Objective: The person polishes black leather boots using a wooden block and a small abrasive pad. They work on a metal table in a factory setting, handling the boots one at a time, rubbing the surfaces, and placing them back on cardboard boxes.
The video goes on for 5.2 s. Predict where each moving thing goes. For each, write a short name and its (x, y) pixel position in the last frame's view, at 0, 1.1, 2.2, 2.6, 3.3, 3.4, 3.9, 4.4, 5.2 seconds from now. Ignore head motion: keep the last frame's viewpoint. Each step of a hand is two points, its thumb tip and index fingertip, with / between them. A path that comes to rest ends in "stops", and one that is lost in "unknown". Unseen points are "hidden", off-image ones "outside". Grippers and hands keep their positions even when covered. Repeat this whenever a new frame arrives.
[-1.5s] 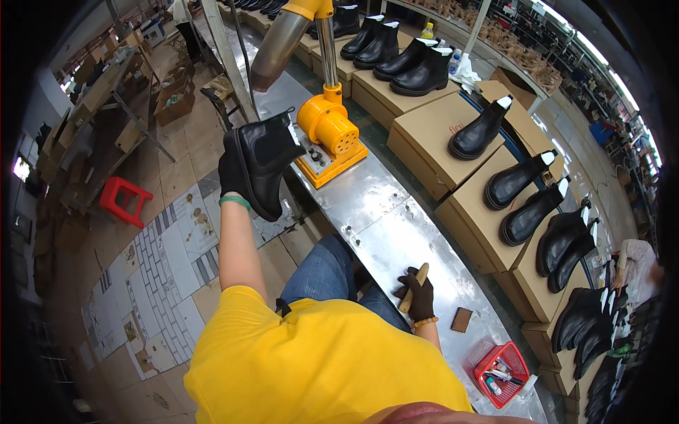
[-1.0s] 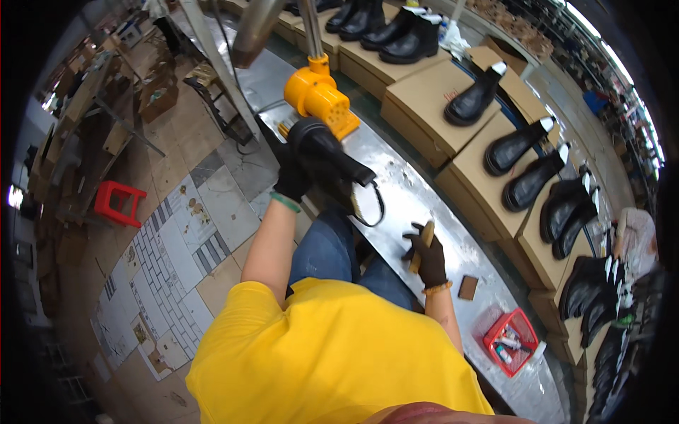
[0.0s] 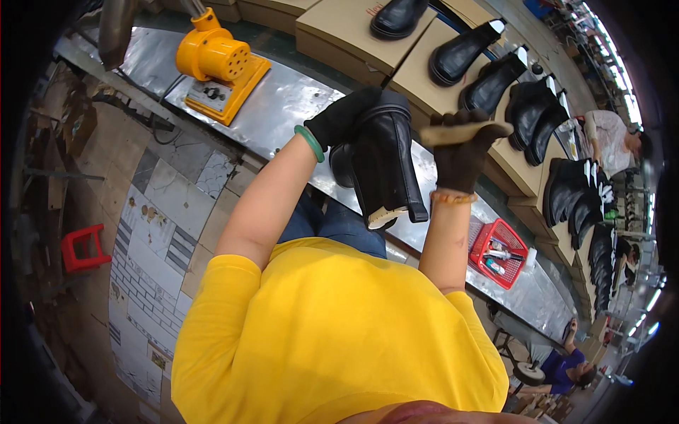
black leather ankle boot: (380, 159) (389, 164) (341, 153) (324, 143) (289, 138) (291, 144) (298, 145) (315, 145) (298, 124)
wooden block brush: (463, 134) (447, 81) (423, 82) (394, 70) (373, 181) (379, 175) (389, 170) (397, 152) (397, 136)
left hand: (373, 86)/(390, 99) (392, 92)/(409, 97) (330, 82)/(354, 92) (310, 70)/(344, 86) (268, 87)/(283, 79) (253, 89)/(274, 80) (287, 125)/(285, 116) (279, 143)/(289, 132) (230, 138)/(274, 137)
right hand: (503, 131)/(469, 109) (456, 54)/(438, 82) (418, 50)/(405, 73) (392, 38)/(379, 56) (371, 165)/(365, 153) (376, 163)/(372, 144) (381, 157)/(384, 138) (384, 143)/(387, 121) (392, 115)/(387, 110)

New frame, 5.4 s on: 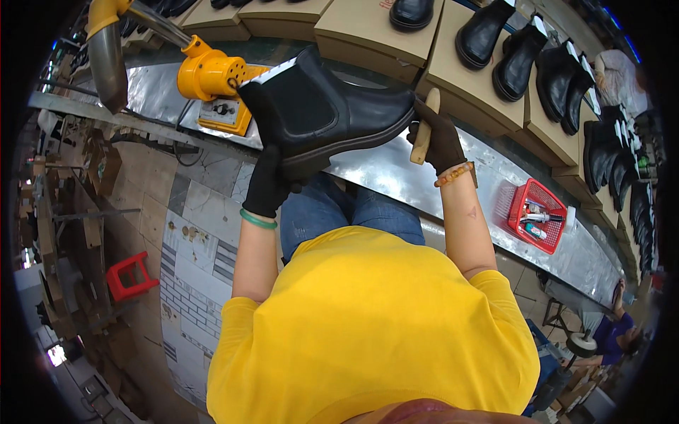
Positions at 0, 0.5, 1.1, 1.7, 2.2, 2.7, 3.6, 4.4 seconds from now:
black leather ankle boot: (324, 114) (330, 112) (359, 124) (367, 153) (358, 155) (354, 160) (351, 133) (349, 126)
wooden block brush: (425, 126) (421, 145) (419, 161) (426, 149) (421, 165) (419, 165) (410, 158) (408, 158)
left hand: (268, 144)/(298, 145) (303, 148)/(305, 126) (331, 170)/(316, 117) (328, 174)/(326, 117) (310, 158)/(312, 125) (300, 161)/(307, 151) (276, 116)/(298, 108) (283, 97)/(293, 87)
right hand: (416, 102)/(412, 101) (417, 121)/(415, 127) (419, 138)/(411, 142) (423, 133)/(410, 130) (428, 140)/(413, 144) (428, 138)/(412, 142) (404, 141)/(404, 140) (403, 139)/(403, 140)

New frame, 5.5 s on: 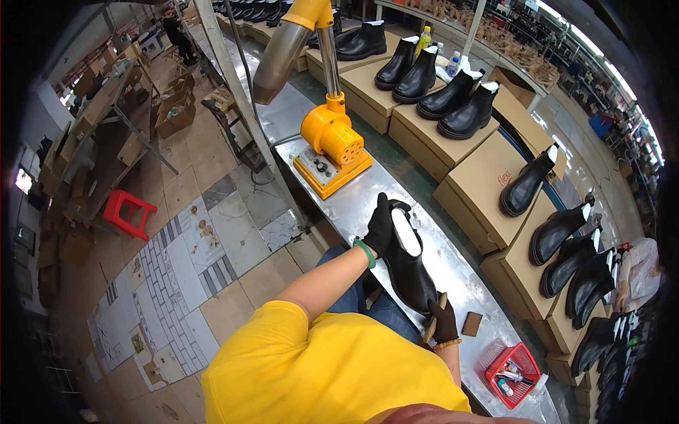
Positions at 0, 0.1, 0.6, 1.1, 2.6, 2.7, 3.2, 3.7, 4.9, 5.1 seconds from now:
black leather ankle boot: (407, 262) (410, 256) (403, 255) (398, 236) (395, 235) (395, 235) (396, 234) stops
wooden block brush: (435, 317) (432, 314) (425, 309) (410, 298) (409, 296) stops
left hand: (380, 193)/(408, 210) (388, 194)/(411, 202) (388, 259)/(383, 234) (407, 262)/(392, 226) (398, 285)/(380, 233) (394, 290)/(378, 234) (381, 283)/(379, 243) (387, 264)/(379, 235) (415, 239)/(381, 206) (412, 243)/(381, 208)
right hand: (431, 303)/(431, 294) (427, 301)/(428, 291) (416, 298)/(419, 283) (400, 290)/(407, 270) (399, 288)/(405, 265) (399, 289)/(404, 265) (401, 287)/(405, 264) (401, 283)/(406, 265) stops

